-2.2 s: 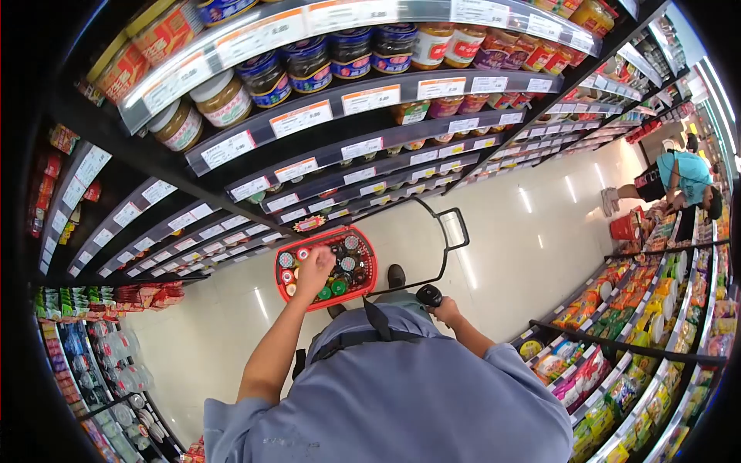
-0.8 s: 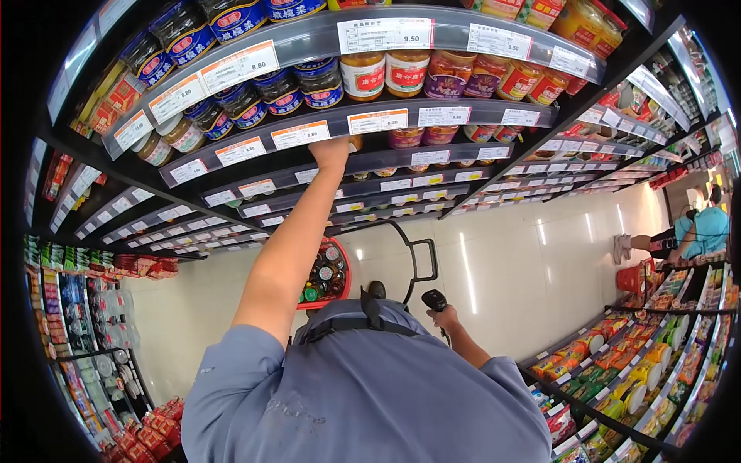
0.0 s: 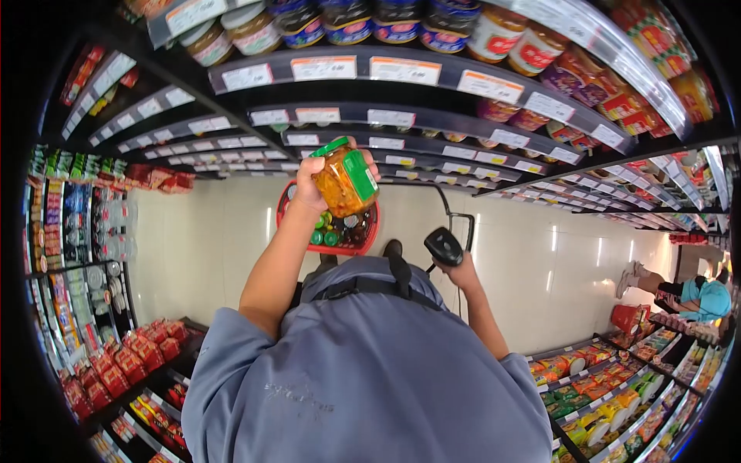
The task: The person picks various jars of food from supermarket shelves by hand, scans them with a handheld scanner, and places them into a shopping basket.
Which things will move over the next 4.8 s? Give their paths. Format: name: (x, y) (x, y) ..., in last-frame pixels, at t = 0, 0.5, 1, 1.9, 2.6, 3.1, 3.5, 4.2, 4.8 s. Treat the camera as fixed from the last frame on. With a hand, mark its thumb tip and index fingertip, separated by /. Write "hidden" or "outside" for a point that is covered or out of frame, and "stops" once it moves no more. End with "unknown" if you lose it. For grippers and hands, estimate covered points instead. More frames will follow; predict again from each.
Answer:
black handheld barcode scanner: (443, 247) (326, 281) (295, 281) (357, 279) (376, 286) (379, 283) (379, 284) (386, 311) (397, 296)
green-lidded jar of orange pickles: (344, 178) (270, 248) (259, 219) (325, 196) (357, 219) (362, 223) (349, 229) stops
left hand: (318, 161)/(356, 145) (232, 241)/(273, 224) (254, 225)/(254, 202) (333, 192)/(321, 192) (366, 219)/(350, 211) (367, 225)/(353, 212) (364, 227)/(354, 212) (323, 210)/(317, 209) (269, 247)/(270, 249)
right hand: (435, 259)/(440, 260) (331, 289)/(329, 272) (296, 291)/(299, 274) (356, 286)/(363, 274) (376, 291)/(381, 282) (378, 287)/(383, 280) (378, 290)/(382, 280) (376, 320)/(382, 323) (385, 304)/(394, 306)

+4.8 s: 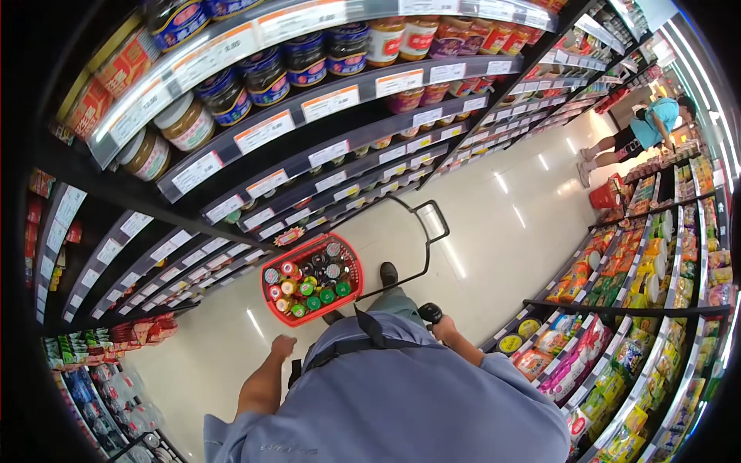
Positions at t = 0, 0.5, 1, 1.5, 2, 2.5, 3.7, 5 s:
black handheld barcode scanner: (431, 314) (463, 253) (473, 271) (484, 252) (486, 258) (479, 255) (370, 318) (409, 330)
purple-label jar with gold lid: (404, 101) (404, 101) (403, 99) (395, 103) (373, 118) (355, 155) (286, 295) (326, 271)
left hand: (292, 345)/(294, 347) (376, 217)/(368, 214) (451, 88)/(420, 76) (436, 83)/(419, 80) (375, 84)/(362, 86) (357, 128)/(352, 123) (285, 305)/(276, 279) (328, 272)/(323, 258)
right hand: (426, 326)/(433, 323) (461, 266)/(469, 265) (471, 283)/(476, 283) (480, 263)/(487, 267) (482, 268)/(489, 271) (475, 266)/(483, 269) (362, 337)/(366, 330) (413, 333)/(411, 326)

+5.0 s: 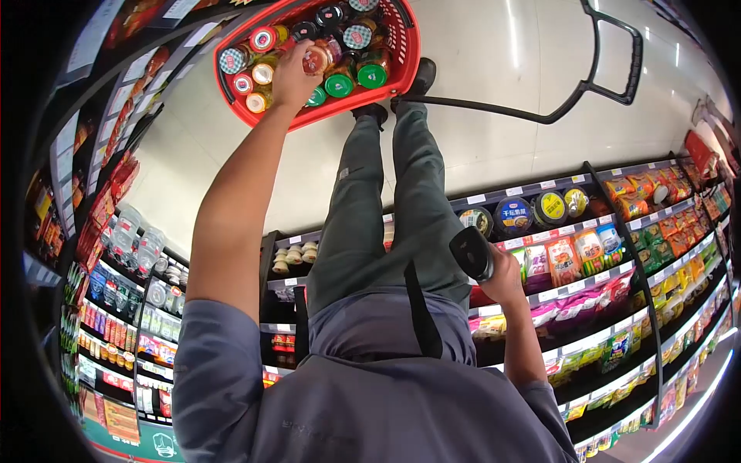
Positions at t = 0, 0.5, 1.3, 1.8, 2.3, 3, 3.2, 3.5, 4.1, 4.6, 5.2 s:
black handheld barcode scanner: (472, 253) (467, 237) (479, 258) (482, 278) (550, 240) (647, 220) (639, 228) (648, 204) (652, 208) (700, 301) outside
left hand: (322, 70)/(310, 42) (329, 60)/(324, 36) (341, 131)/(329, 119) (247, 203)/(235, 192) (223, 265)/(209, 241) unknown
right hand: (477, 265)/(478, 247) (469, 249)/(470, 230) (467, 274)/(478, 264) (460, 297)/(478, 285) (533, 263)/(542, 249) (635, 233)/(631, 233) (627, 244)/(623, 243) (638, 221)/(633, 217) (640, 222)/(640, 227) (683, 321)/(694, 301) outside

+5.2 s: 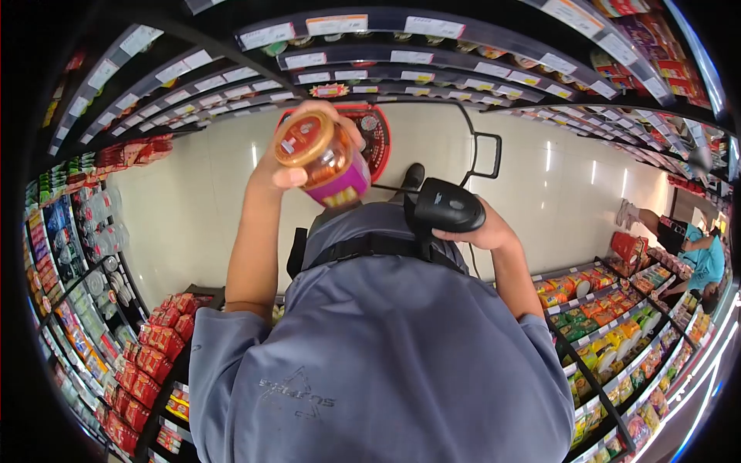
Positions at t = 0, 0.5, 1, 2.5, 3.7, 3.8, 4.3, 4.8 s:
black handheld barcode scanner: (448, 207) (385, 220) (402, 216) (414, 237) (532, 214) (542, 214) (537, 228) (551, 219)
purple-label jar with gold lid: (323, 160) (282, 132) (314, 115) (337, 107) hidden hidden hidden hidden
red-lidded jar with yellow label: (607, 53) (607, 53) (607, 53) (607, 53) (607, 53) (607, 53) (615, 51) (593, 42)
left hand: (302, 178)/(338, 117) (290, 136)/(278, 113) (323, 116)/(303, 111) (339, 118)/(326, 117) (586, 86)/(583, 60) (630, 89)/(625, 56) (655, 85)/(638, 54) (641, 54)/(623, 32)
right hand: (434, 238)/(435, 219) (373, 241)/(379, 231) (394, 227)/(402, 220) (408, 247)/(414, 239) (521, 219)/(525, 227) (531, 219)/(536, 227) (528, 233)/(530, 240) (542, 224)/(544, 232)

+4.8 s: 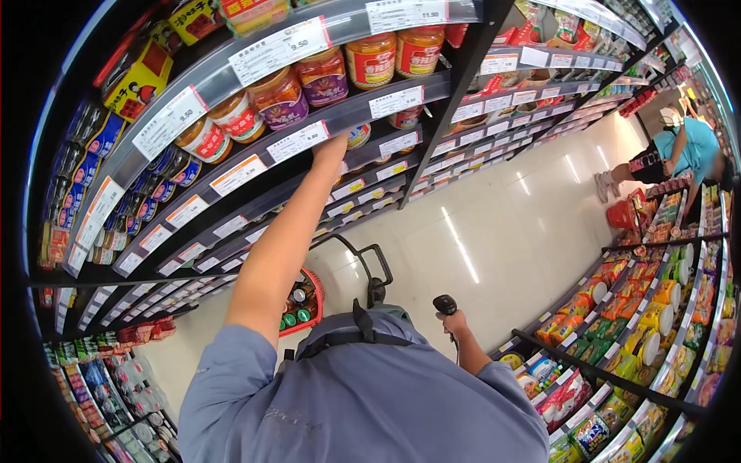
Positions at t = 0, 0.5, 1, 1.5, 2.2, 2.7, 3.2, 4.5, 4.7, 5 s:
black handheld barcode scanner: (445, 306) (429, 298) (328, 323) (236, 376) (231, 370) (273, 362) (304, 353) (342, 348) stops
red-lidded jar with yellow label: (354, 135) (293, 236) (221, 324) (190, 347) (184, 358) (211, 323) (255, 295) (281, 272) stops
left hand: (354, 117)/(338, 112) (282, 241)/(291, 222) (193, 326)/(221, 304) (166, 343)/(188, 322) (166, 361)/(187, 334) (214, 328)/(206, 311) (258, 297)/(247, 289) (287, 276)/(272, 269) stops
right hand: (436, 314)/(442, 321) (420, 308)/(430, 315) (324, 340)/(327, 330) (236, 387)/(235, 376) (230, 386)/(231, 372) (268, 373)/(273, 370) (295, 363)/(301, 361) (334, 355)/(340, 352) stops

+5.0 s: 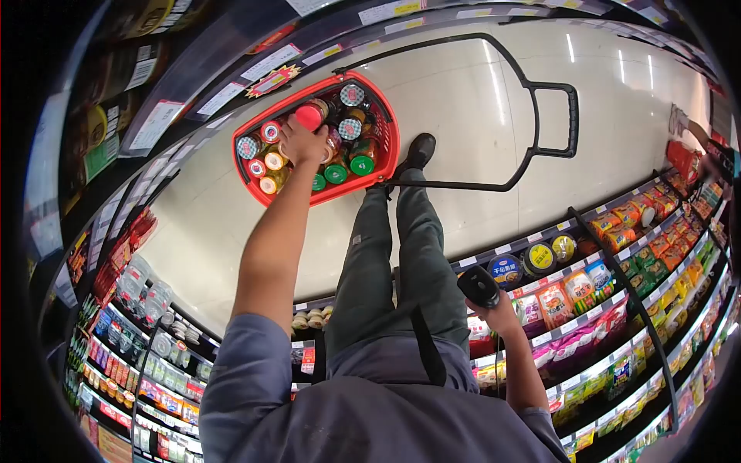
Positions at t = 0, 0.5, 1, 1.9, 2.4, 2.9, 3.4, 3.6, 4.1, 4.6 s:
black handheld barcode scanner: (478, 287) (504, 325) (536, 304) (634, 251) (637, 248) (641, 240) (667, 245) (692, 333) outside (447, 411)
red-lidded jar with yellow label: (310, 116) (303, 141) stops
left hand: (324, 129)/(292, 117) (345, 218)/(331, 205) (303, 270)/(286, 247) unknown
right hand: (468, 304)/(472, 295) (490, 334)/(500, 324) (520, 314)/(527, 322) (623, 261)/(625, 269) (628, 259)/(628, 266) (632, 251)/(633, 258) (656, 265)/(657, 265) (674, 354)/(683, 337) outside (428, 422)/(439, 410)

